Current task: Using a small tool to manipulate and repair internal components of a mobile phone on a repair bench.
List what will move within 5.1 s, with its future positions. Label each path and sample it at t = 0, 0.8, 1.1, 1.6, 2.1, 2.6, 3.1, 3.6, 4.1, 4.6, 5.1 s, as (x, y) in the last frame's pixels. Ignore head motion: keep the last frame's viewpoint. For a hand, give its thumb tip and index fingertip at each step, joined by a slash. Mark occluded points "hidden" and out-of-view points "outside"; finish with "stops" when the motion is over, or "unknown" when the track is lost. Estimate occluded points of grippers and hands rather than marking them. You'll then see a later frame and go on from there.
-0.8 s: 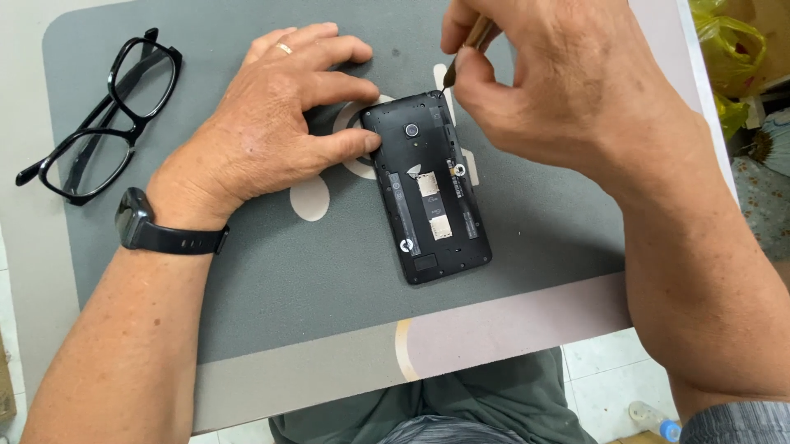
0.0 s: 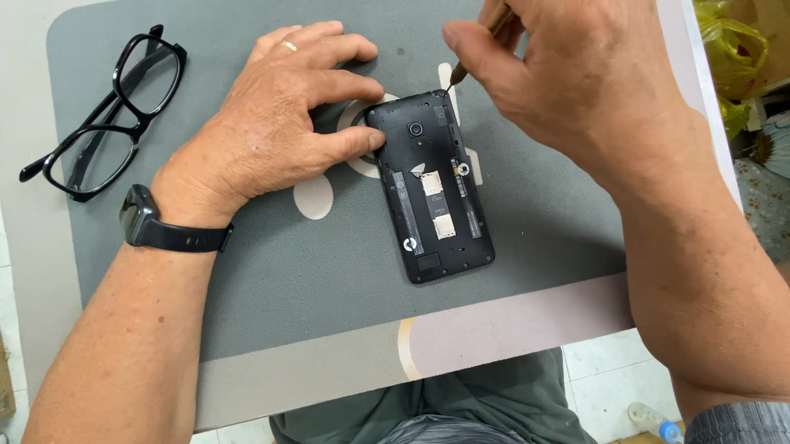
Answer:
small brass precision screwdriver: (490, 23) (492, 23) (491, 24) (492, 22) (483, 30) (480, 34) (479, 35) (472, 40) (474, 36) (473, 37) (469, 41)
right hand: (459, 30)/(495, 46) (482, 20)/(516, 36) (468, 19)/(515, 42) (477, 20)/(516, 39) (468, 24)/(457, 17) (477, 54)/(472, 47) (464, 44)/(467, 44) (466, 43)/(436, 17) (458, 32)/(482, 41) (451, 36)/(483, 40) (453, 32)/(481, 50)

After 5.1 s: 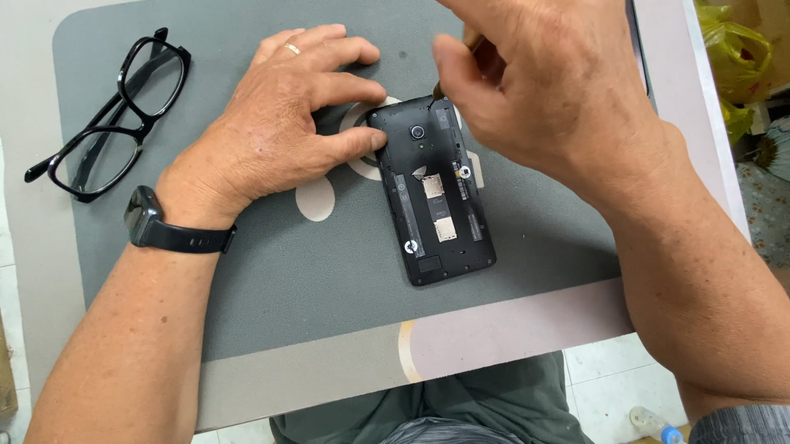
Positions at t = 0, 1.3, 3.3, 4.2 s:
right hand: (456, 36)/(484, 54) (470, 44)/(402, 3) (438, 17)/(422, 1) (464, 33)/(482, 51)

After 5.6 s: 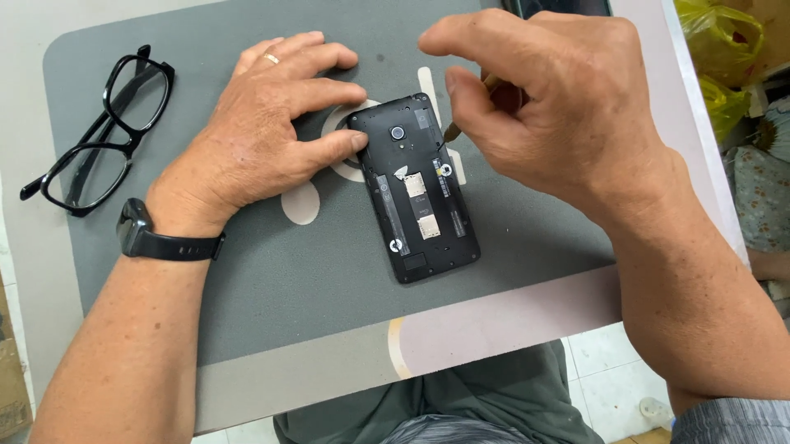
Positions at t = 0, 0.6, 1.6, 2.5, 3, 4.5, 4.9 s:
small brass precision screwdriver: (488, 85) (484, 93) (474, 107) (486, 74) (474, 90) (476, 95) (479, 98)
left hand: (359, 141)/(362, 107) (360, 143)/(362, 107) (359, 141)/(365, 107) (362, 143)/(368, 107) (361, 142)/(366, 106) (364, 140)/(367, 104) (407, 154)/(385, 89)
right hand: (474, 69)/(437, 57) (484, 89)/(420, 57) (477, 98)/(428, 83) (461, 73)/(407, 23) (461, 93)/(410, 32) (459, 90)/(417, 52) (486, 91)/(416, 65)

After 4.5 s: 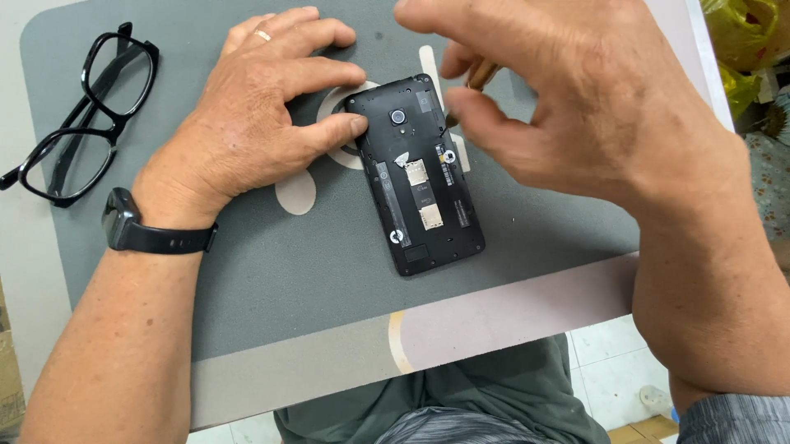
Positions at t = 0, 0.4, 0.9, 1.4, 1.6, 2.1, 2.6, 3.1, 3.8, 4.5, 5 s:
left hand: (360, 126)/(363, 87) (406, 140)/(382, 70) (408, 142)/(387, 55) (410, 139)/(389, 57) (410, 138)/(388, 64) (411, 139)/(382, 77) (411, 137)/(383, 84) (411, 136)/(383, 86) (409, 137)/(394, 76) (409, 136)/(389, 79) (411, 138)/(384, 86)
right hand: (461, 69)/(416, 26) (491, 70)/(414, 40) (462, 67)/(407, 36) (467, 67)/(423, 37) (448, 58)/(445, 26) (475, 63)/(427, 30) (481, 69)/(410, 39) (464, 75)/(420, 50) (470, 89)/(408, 66) (479, 83)/(409, 54) (452, 75)/(440, 37)

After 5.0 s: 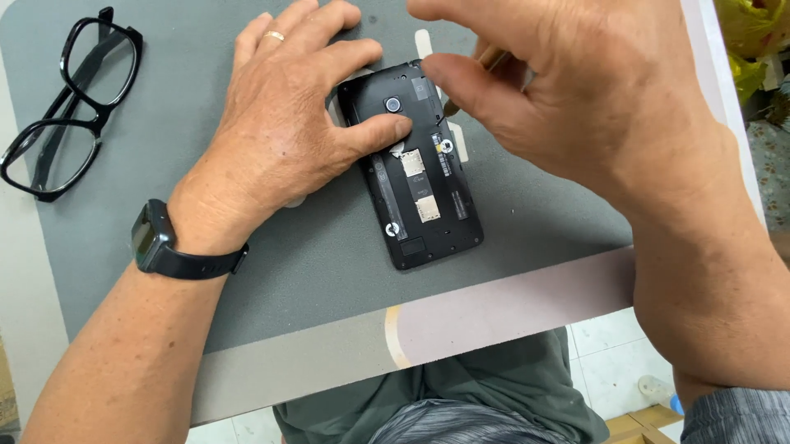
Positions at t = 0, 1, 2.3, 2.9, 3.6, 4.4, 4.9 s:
right hand: (447, 58)/(434, 17) (480, 57)/(419, 28) (474, 58)/(406, 25) (462, 60)/(464, 49) (486, 70)/(438, 47) (472, 68)/(419, 32) (456, 62)/(429, 22)

